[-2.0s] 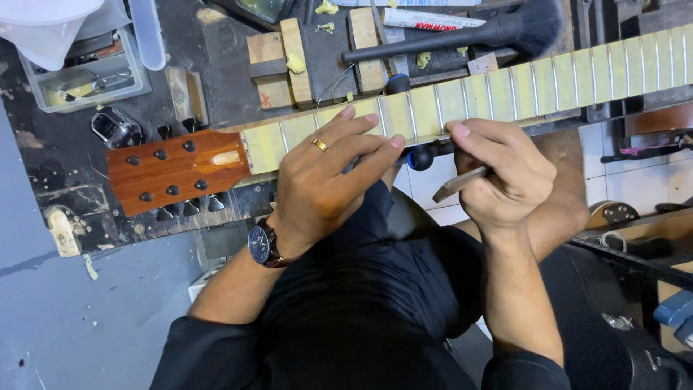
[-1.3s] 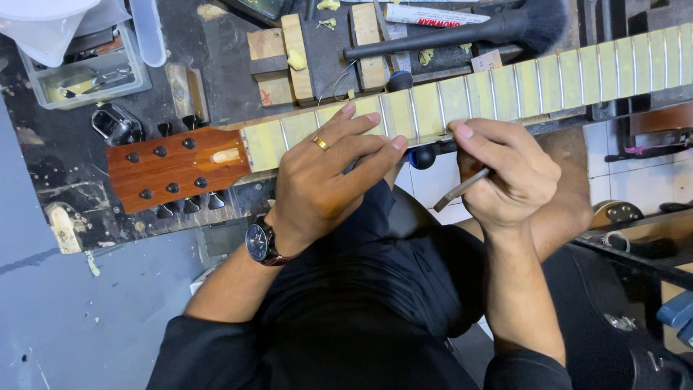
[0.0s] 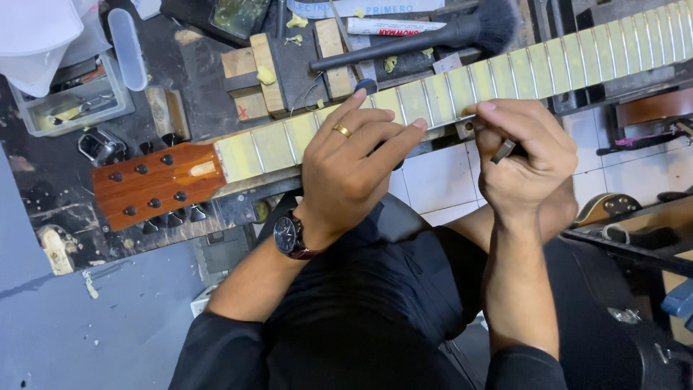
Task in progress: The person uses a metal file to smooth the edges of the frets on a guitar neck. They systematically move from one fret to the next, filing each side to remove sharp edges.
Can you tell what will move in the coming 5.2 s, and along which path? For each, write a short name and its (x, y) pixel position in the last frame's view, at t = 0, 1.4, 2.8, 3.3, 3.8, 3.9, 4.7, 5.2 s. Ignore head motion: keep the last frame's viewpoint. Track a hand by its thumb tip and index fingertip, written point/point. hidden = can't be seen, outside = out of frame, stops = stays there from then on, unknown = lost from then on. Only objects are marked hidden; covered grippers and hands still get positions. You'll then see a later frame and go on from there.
flat metal file: (504, 151) (465, 142) (446, 68) (444, 94) (443, 102) (445, 109) (463, 122) (399, 148)
small metal straightedge (fret rocker): (448, 122) (441, 104) hidden hidden hidden hidden (431, 100) (366, 125)
left hand: (389, 131)/(421, 123) (390, 114)/(418, 104) (397, 82)/(407, 80) (378, 97)/(411, 91) (383, 98)/(409, 97) (385, 102)/(411, 100) (380, 106)/(401, 102) (323, 129)/(333, 128)
right hand: (486, 116)/(480, 110) (484, 118)/(470, 91) (463, 63)/(459, 55) (476, 77)/(463, 67) (478, 84)/(462, 73) (481, 89)/(464, 77) (471, 97)/(466, 83) (409, 120)/(396, 114)

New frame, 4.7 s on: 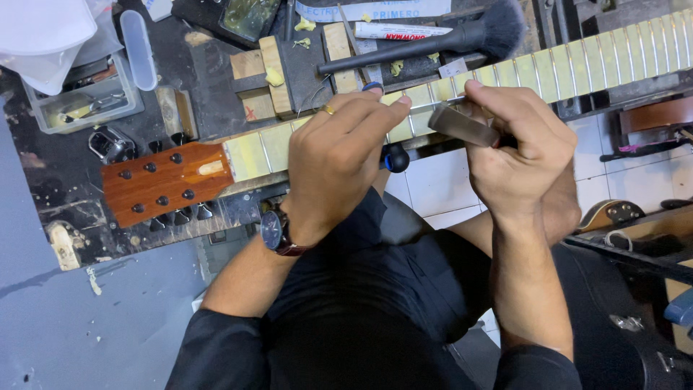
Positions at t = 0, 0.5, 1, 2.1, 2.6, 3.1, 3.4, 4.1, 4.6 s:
flat metal file: (466, 126) (403, 151) (387, 160) (407, 201) (411, 204) (410, 205) (406, 203) (385, 113) (368, 115)
small metal straightedge (fret rocker): (435, 104) (371, 127) (358, 133) (362, 148) (362, 143) (364, 143) (362, 141) hidden hidden
left hand: (385, 109)/(406, 105) (328, 131)/(338, 130) (303, 136)/(326, 137) (329, 154)/(330, 150) (321, 152)/(331, 142) (323, 153)/(330, 142) (320, 150)/(330, 140) (296, 111)/(322, 107) (311, 109)/(324, 97)
right hand: (474, 101)/(470, 88) (413, 124)/(400, 117) (413, 137)/(386, 123) (401, 146)/(398, 143) (400, 152)/(401, 142) (398, 158)/(403, 144) (400, 153)/(401, 139) (401, 100)/(389, 85) (385, 96)/(378, 83)

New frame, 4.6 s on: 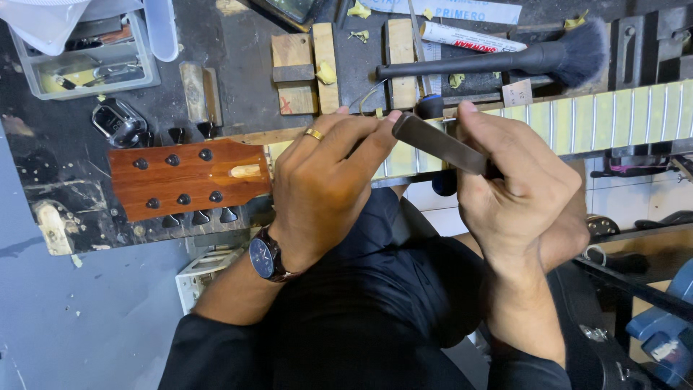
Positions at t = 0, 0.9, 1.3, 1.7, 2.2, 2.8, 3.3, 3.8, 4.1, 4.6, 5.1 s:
flat metal file: (442, 144) (484, 131) (477, 130) (481, 163) (478, 179) (486, 197) (485, 221) (524, 294) (611, 239) (617, 251) (613, 89)
small metal straightedge (fret rocker): hidden hidden hidden hidden (465, 146) (461, 157) (463, 170) (480, 240) (523, 211) (519, 199) (563, 104)
left hand: (378, 127)/(398, 118) (422, 126)/(434, 114) (419, 123)/(430, 117) (423, 144)/(436, 138) (424, 153)/(439, 146) (427, 160)/(437, 157) (428, 173)/(438, 174) (453, 250)/(471, 251) (465, 274)/(478, 271) (507, 235)/(520, 220) (525, 108)/(547, 96)
right hand: (466, 126)/(463, 112) (499, 123)/(493, 110) (490, 117)/(491, 112) (509, 150)/(497, 129) (503, 147)/(499, 136) (504, 166)/(497, 149) (505, 176)/(498, 162) (498, 236)/(509, 234) (531, 213)/(546, 209) (541, 211)/(556, 210) (597, 100)/(597, 99)

